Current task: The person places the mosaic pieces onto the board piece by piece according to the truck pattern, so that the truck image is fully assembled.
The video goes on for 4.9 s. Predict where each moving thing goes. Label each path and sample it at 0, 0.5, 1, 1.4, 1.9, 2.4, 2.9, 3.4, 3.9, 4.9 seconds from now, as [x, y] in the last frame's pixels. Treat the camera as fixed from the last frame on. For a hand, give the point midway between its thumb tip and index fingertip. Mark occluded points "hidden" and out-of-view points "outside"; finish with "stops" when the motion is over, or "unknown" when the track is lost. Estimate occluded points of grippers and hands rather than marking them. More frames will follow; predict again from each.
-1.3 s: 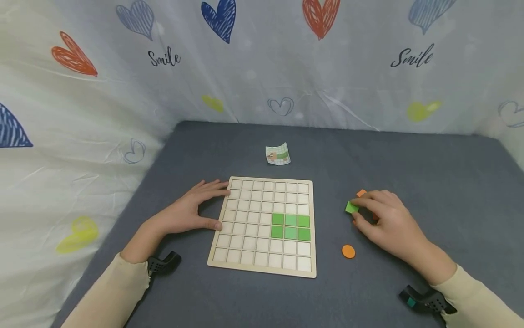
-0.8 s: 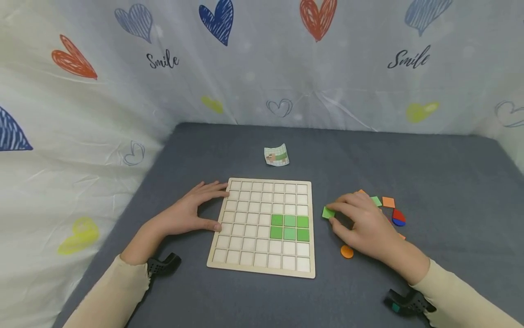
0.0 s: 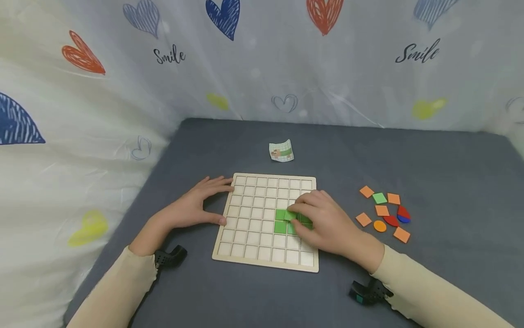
green square tile: [290, 215] [275, 215] [269, 214] stops
right hand: [288, 217] [272, 216] [267, 216] [265, 216] [265, 216] [272, 219] [285, 217] [310, 209] [337, 202] [381, 198]

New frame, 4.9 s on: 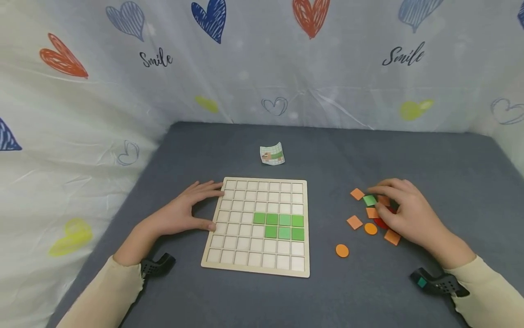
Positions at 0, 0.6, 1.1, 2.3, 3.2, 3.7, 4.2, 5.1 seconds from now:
light green square tile: [370, 200] [370, 200] [370, 202] [369, 203] [372, 199] [374, 199] [375, 198] [335, 206]
right hand: [371, 199] [370, 200] [366, 203] [366, 205] [366, 200] [373, 202] [374, 202] [334, 208]

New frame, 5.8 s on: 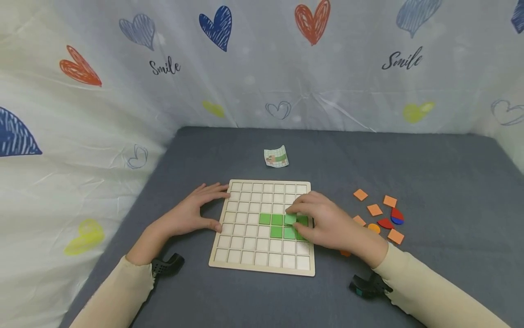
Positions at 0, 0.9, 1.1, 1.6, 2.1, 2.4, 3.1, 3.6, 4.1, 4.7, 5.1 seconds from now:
light green square tile: [291, 220] [267, 229] stops
right hand: [289, 220] [265, 230] [266, 231] [266, 230] [271, 230] [275, 229] [306, 224] [344, 220] [354, 223] [351, 225] [349, 224]

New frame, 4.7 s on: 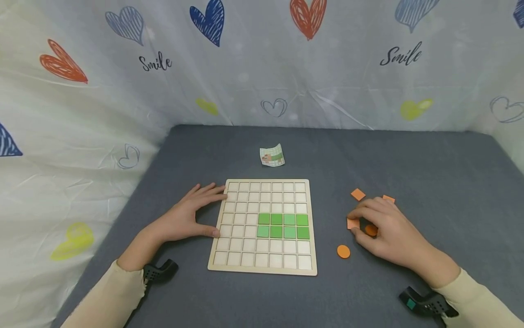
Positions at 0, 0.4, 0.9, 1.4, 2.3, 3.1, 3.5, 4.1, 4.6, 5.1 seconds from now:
orange square tile: [353, 223] [351, 223] [341, 224] [313, 226] [262, 229] [249, 230] stops
right hand: [348, 226] [347, 226] [336, 228] [308, 229] [258, 232] [245, 233] [246, 233] [250, 233] [267, 226] [297, 214]

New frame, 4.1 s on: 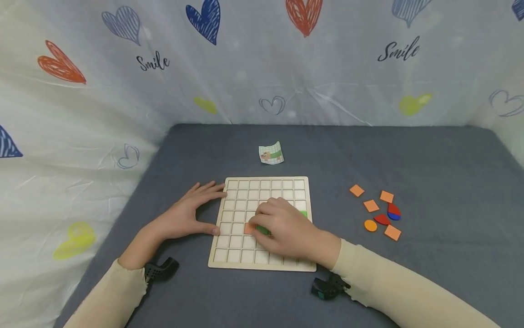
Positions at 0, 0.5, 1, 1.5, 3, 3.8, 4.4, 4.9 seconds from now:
orange square tile: [371, 206] [371, 206] [371, 206] hidden [368, 205] [366, 204] [344, 204] [315, 207]
right hand: [249, 230] [266, 223] [296, 212] [336, 194] [363, 208] [362, 207] [341, 208] [312, 209]

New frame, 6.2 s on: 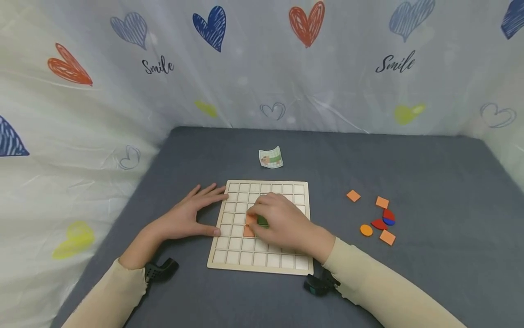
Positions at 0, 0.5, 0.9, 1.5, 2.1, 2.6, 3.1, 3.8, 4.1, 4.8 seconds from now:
right hand: [247, 222] [247, 220] [246, 220] [249, 220] [259, 220] [288, 207] [321, 199] [349, 199] stops

